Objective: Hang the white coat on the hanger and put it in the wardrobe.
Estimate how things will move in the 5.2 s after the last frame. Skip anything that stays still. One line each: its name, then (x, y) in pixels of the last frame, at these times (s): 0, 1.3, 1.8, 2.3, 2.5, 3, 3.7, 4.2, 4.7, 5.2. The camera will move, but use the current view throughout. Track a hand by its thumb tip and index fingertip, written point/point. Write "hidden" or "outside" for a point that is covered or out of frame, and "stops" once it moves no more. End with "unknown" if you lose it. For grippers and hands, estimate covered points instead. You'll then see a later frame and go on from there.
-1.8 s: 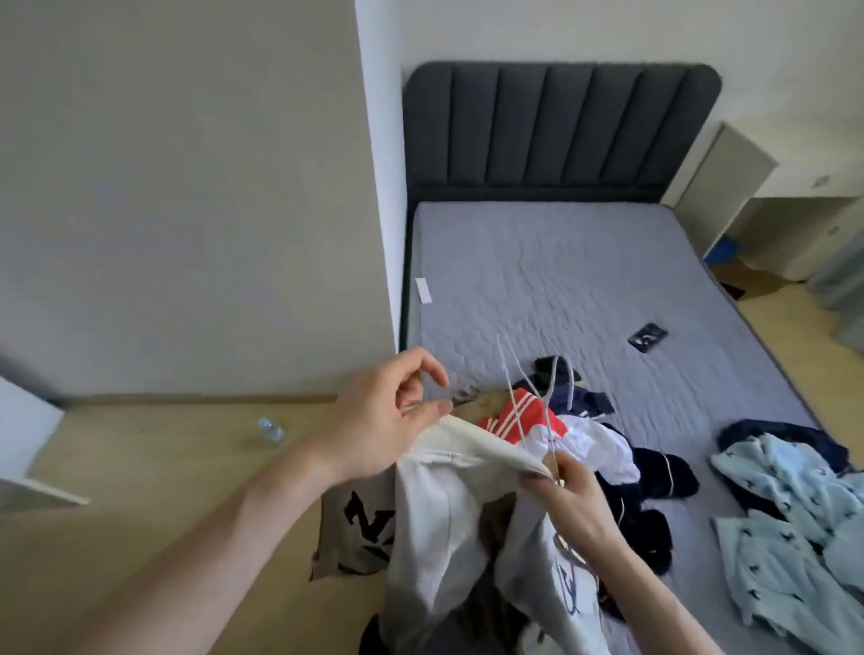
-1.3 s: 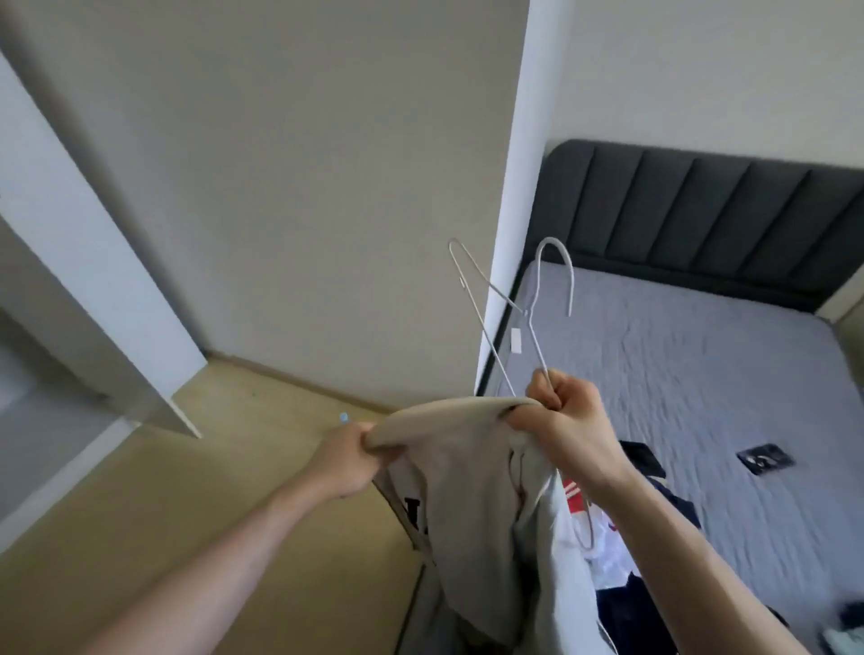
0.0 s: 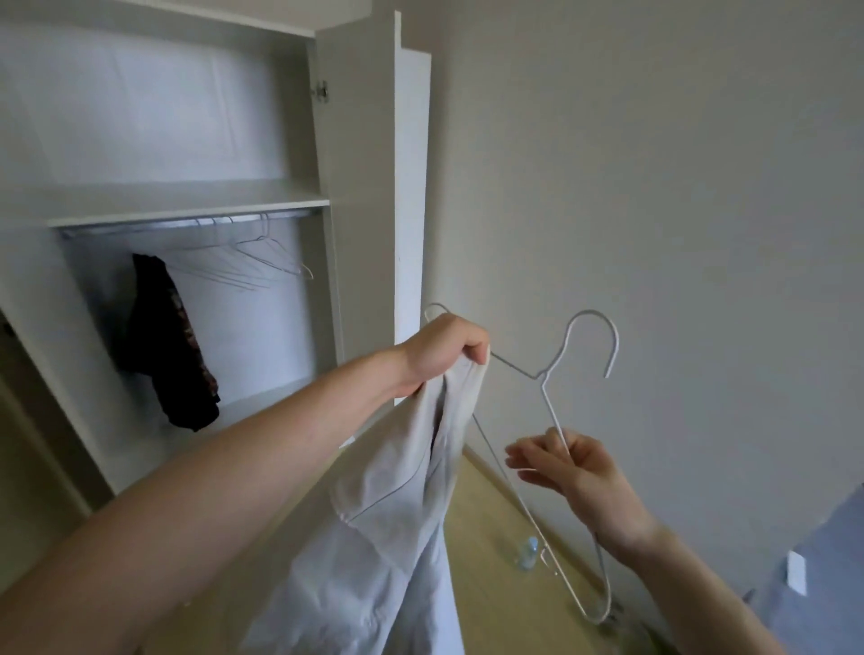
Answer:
white coat with black lettering: (385, 527) (371, 468) (376, 449) (378, 440) (373, 445) (376, 448) (370, 450) (311, 424) (270, 438) (248, 422)
white wire hanger: (529, 432) (431, 381) (435, 364) (443, 361) (430, 362) (431, 363) (441, 359) (451, 391) (376, 381) (360, 388)
left hand: (481, 356)/(466, 362) (367, 339)/(366, 340) (409, 445)/(389, 417) (396, 421)/(386, 392) (394, 402)/(383, 398) (378, 413)/(386, 406) (333, 434)/(328, 441) (314, 314)/(298, 321) (284, 340)/(263, 340) (265, 321)/(244, 324)
right hand: (523, 450)/(529, 471) (403, 363)/(426, 365) (414, 344)/(428, 349) (422, 328)/(437, 335) (409, 332)/(426, 338) (408, 338)/(427, 345) (421, 346)/(440, 352) (427, 385)/(444, 387) (406, 369)/(399, 389) (395, 364)/(394, 387)

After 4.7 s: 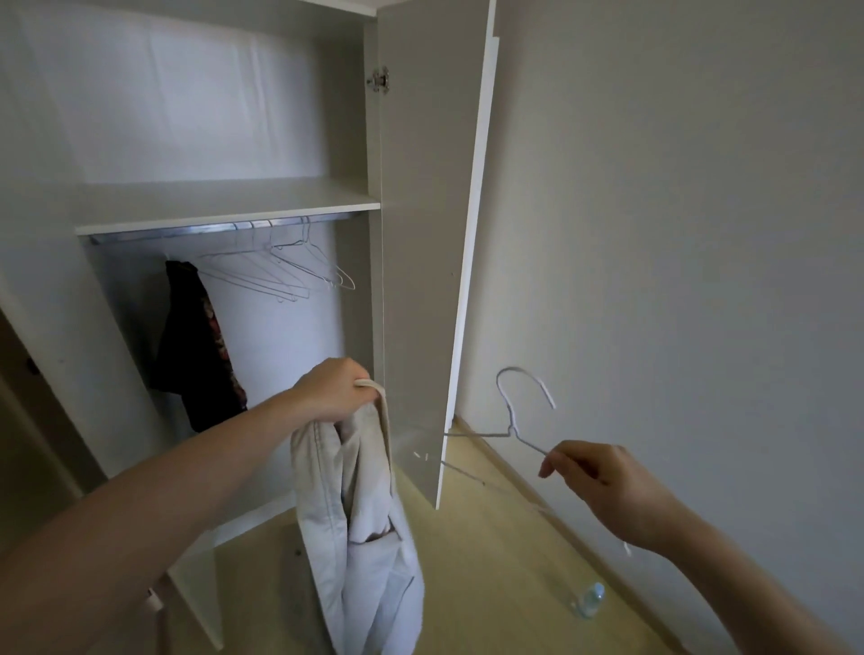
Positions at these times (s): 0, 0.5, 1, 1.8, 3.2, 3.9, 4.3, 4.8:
white coat with black lettering: (358, 527) (331, 505) (383, 474) (446, 475) (431, 427) (445, 399) (487, 409) (444, 427)
white wire hanger: (510, 466) (487, 474) (460, 457) (521, 441) (466, 341) (445, 279) (511, 290) (478, 321)
left hand: (367, 391)/(345, 394) (345, 367)/(322, 373) (405, 310)/(369, 325) (485, 365)/(495, 336) (358, 280)/(378, 285) (382, 301)/(366, 301) (441, 298)/(437, 308) (422, 321)/(389, 336)
right hand: (553, 452)/(545, 481) (534, 442)/(537, 476) (495, 430)/(492, 459) (550, 428)/(532, 452) (584, 399)/(594, 410) (477, 374)/(489, 367) (439, 419)/(458, 431) (543, 339)/(547, 310)

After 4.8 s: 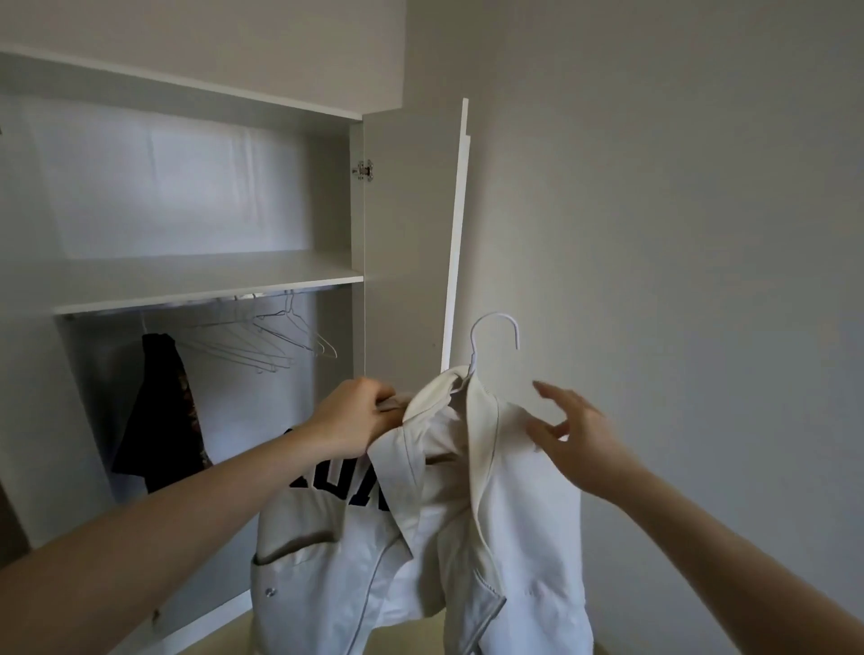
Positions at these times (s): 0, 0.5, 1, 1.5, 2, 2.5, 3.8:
white coat with black lettering: (432, 520) (398, 519) (382, 487) (365, 434) (299, 424) (252, 417) (222, 397)
white wire hanger: (463, 405) (425, 411) (381, 399) (335, 369) (268, 362) (236, 361) (194, 350)
left hand: (409, 407)/(376, 423) (371, 418)/(363, 436) (393, 412)/(364, 422) (364, 370)/(360, 377) (296, 359)/(293, 370) (249, 366)/(253, 372) (206, 351)/(206, 366)
right hand: (527, 422)/(529, 391) (471, 421)/(479, 447) (420, 412)/(435, 429) (370, 377)/(378, 393) (303, 368)/(308, 374) (263, 367)/(262, 364) (267, 346)/(270, 354)

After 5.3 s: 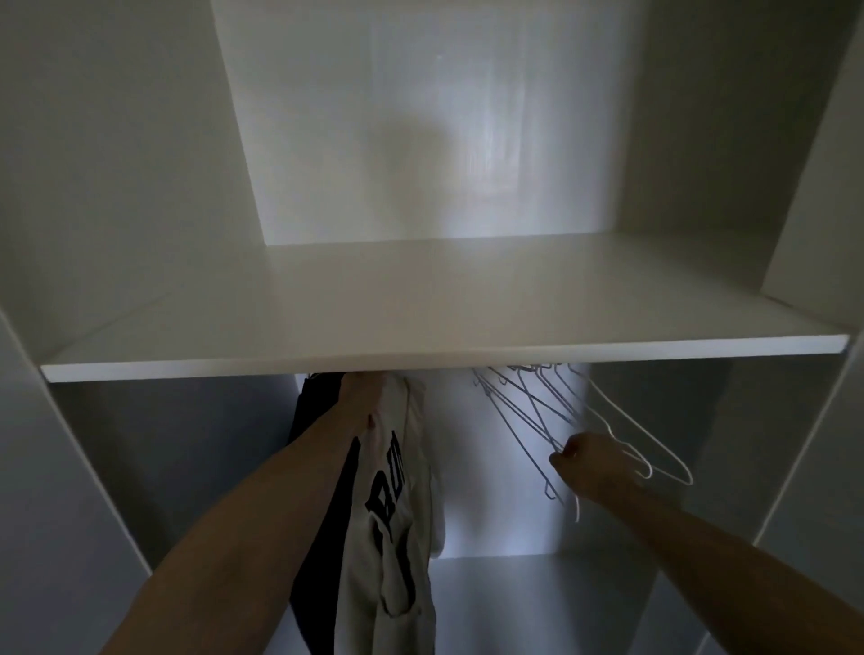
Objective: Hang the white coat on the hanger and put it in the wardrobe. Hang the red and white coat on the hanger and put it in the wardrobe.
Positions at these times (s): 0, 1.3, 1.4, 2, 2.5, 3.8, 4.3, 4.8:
white coat with black lettering: (394, 513) (392, 582) (396, 589) (401, 540) (401, 540) hidden hidden hidden
bunch of empty wire hangers: (567, 421) (550, 437) (548, 439) (552, 423) (552, 423) hidden hidden hidden
left hand: (382, 365)/(385, 370) (409, 454)/(387, 429) (422, 484)/(413, 468) (529, 589)/(532, 562) outside unknown
right hand: (555, 453)/(563, 467) (551, 505)/(545, 490) (547, 519)/(543, 500) (625, 642)/(635, 612) outside unknown

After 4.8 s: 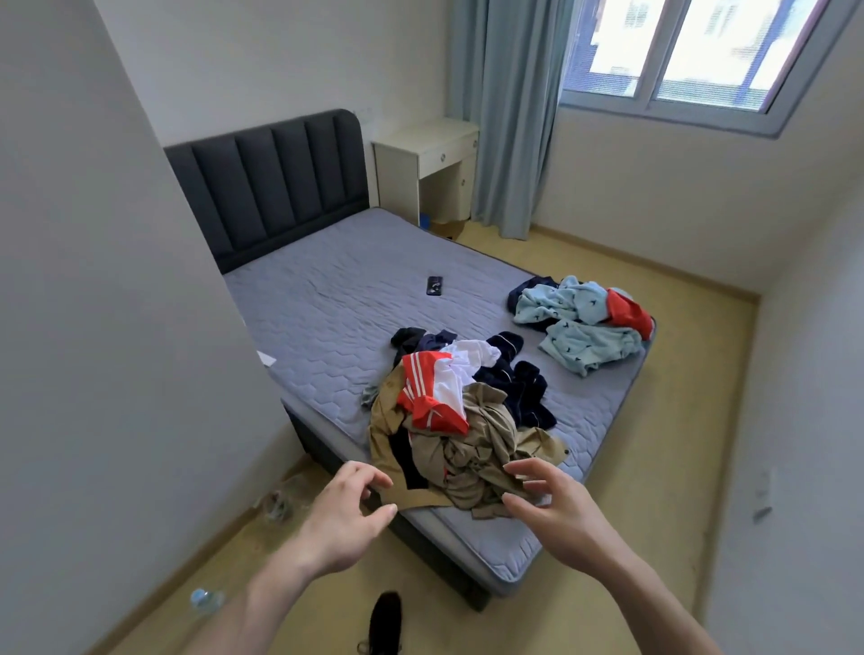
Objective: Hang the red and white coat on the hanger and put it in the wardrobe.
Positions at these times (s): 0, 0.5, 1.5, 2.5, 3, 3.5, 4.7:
red and white jacket: (441, 384) (441, 384) (438, 364) (443, 360) (412, 388) (252, 564) outside
left hand: (396, 506)/(393, 489) (421, 401)/(420, 397) (434, 371)/(436, 365) (397, 295)/(402, 285) (372, 360)/(374, 372) (190, 533)/(208, 538) outside
right hand: (502, 492)/(502, 467) (491, 376)/(492, 364) (478, 376)/(477, 366) (481, 279)/(474, 271) (375, 301)/(372, 303) (206, 448)/(193, 469) outside

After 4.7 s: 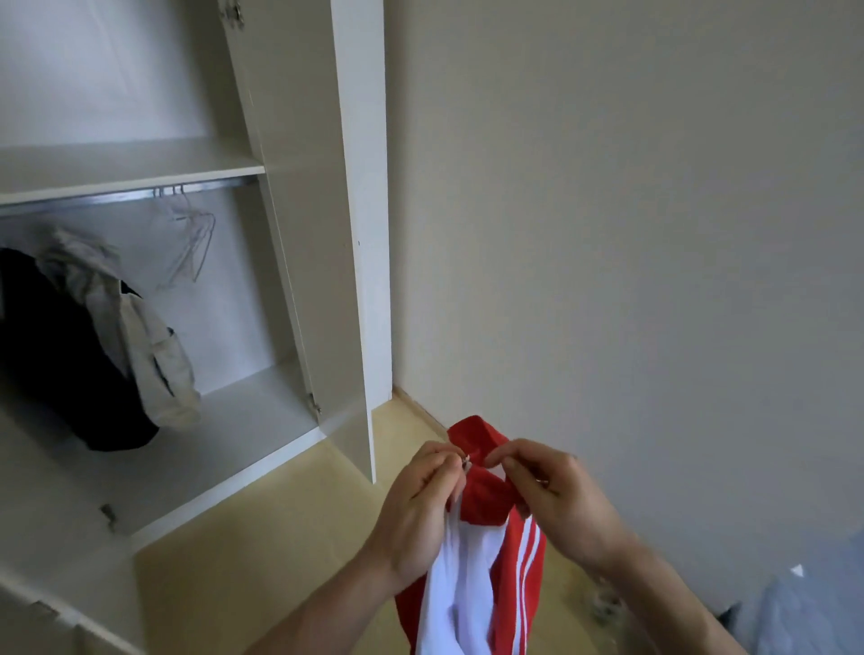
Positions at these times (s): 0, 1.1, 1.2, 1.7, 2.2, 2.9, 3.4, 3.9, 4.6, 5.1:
red and white jacket: (475, 547) (462, 593) (467, 589) (514, 575) (429, 503) (204, 415) (128, 357) (91, 309) (75, 294) (77, 299)
left hand: (454, 458)/(453, 491) (389, 571)/(391, 592) (414, 529)/(414, 550) (460, 576)/(463, 589) (315, 490)/(328, 490) (131, 391)/(145, 405) (69, 306)/(78, 314) (51, 281)/(64, 293) (26, 261)/(37, 277) (33, 268)/(46, 282)
right hand: (507, 456)/(490, 472) (503, 473)/(496, 490) (494, 468)/(485, 489) (530, 443)/(519, 464) (515, 442)/(526, 462) (281, 343)/(288, 355) (216, 326)/(220, 331) (161, 282)/(155, 266) (161, 285)/(163, 272) (181, 275)/(179, 266)

